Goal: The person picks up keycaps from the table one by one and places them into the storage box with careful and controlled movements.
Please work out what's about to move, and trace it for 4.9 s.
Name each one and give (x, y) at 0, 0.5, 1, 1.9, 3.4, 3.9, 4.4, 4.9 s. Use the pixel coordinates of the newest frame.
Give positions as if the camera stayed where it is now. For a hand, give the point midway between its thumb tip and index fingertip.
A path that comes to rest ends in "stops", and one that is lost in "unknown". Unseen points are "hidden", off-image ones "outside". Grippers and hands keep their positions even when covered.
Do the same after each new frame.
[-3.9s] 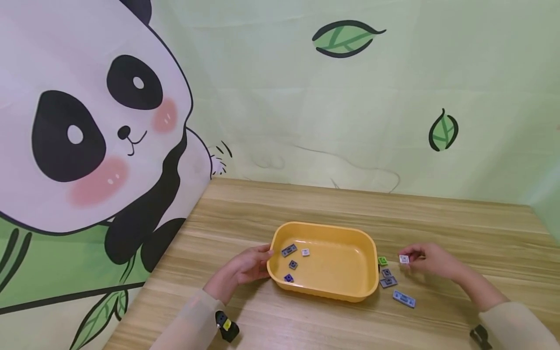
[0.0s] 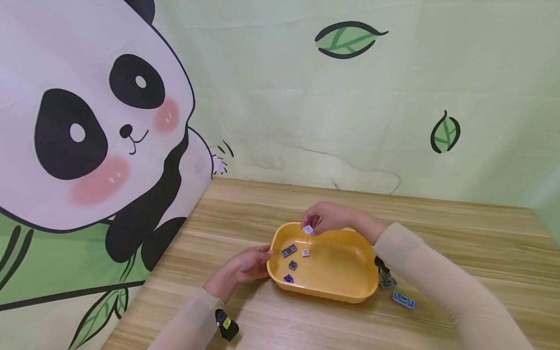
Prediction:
small white square keycap: (308, 229) (303, 240) (301, 253) (304, 265) stops
right hand: (302, 227) (298, 238) (298, 248) (302, 257) (306, 245) (314, 227) (332, 225) (373, 237)

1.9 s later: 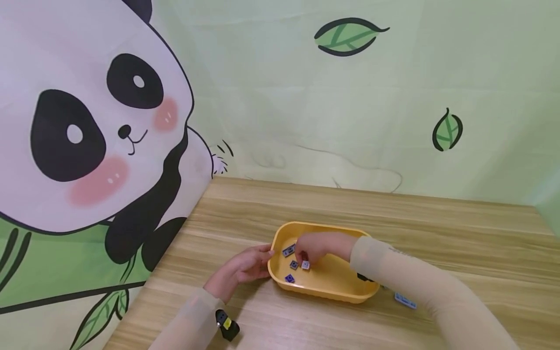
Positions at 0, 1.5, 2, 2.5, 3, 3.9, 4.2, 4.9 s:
right hand: (303, 257) (307, 245) (315, 227) (333, 224) (375, 237) (403, 278) (405, 284) (396, 291)

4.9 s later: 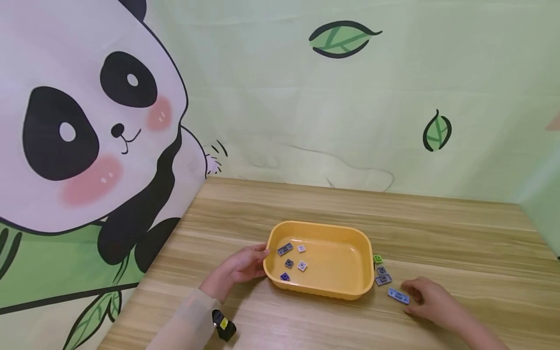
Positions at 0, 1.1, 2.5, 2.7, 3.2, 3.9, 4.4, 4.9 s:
long light blue keycap: (399, 296) (402, 293) (397, 236) (387, 230) (357, 223) (320, 223) (304, 230) (301, 234)
right hand: (389, 288) (391, 287) (388, 235) (377, 231) (350, 223) (317, 222) (303, 227) (299, 232)

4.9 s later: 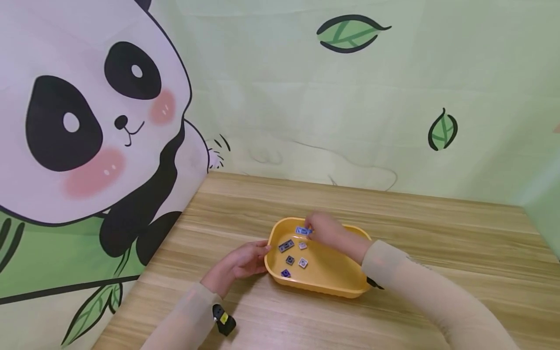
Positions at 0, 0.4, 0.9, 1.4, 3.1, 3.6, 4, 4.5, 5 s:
long light blue keycap: (304, 230) (301, 230) (299, 233) (303, 236) (306, 252) stops
right hand: (302, 228) (301, 228) (301, 230) (305, 232) (303, 241) (303, 241) (305, 242) (306, 236) (313, 226)

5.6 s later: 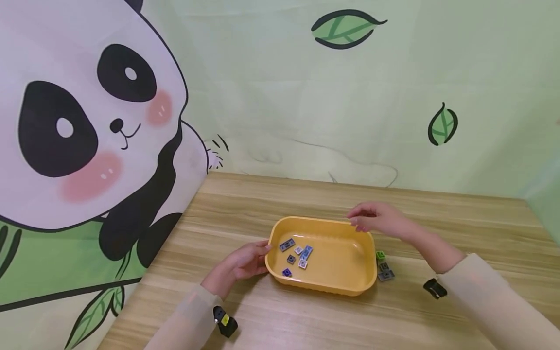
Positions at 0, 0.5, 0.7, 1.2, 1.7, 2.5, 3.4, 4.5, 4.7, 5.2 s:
small green square keycap: (381, 256) (381, 256) (381, 256) (381, 256) (381, 256) (379, 255) (382, 250) (383, 224) (378, 218) (353, 213)
right hand: (341, 216) (368, 226) (372, 235) (375, 246) (370, 248) (369, 250) (372, 244) (371, 221) (366, 216) (344, 211)

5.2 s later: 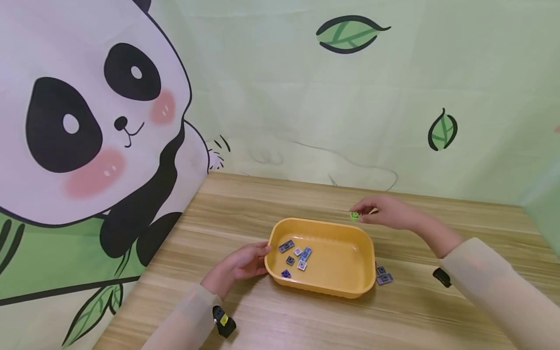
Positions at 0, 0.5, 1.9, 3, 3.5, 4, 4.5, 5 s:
small green square keycap: (354, 215) (326, 217) (302, 237) (298, 241) stops
right hand: (345, 213) (320, 214) (297, 232) (295, 237) (296, 240) (296, 237) (296, 236) (299, 228)

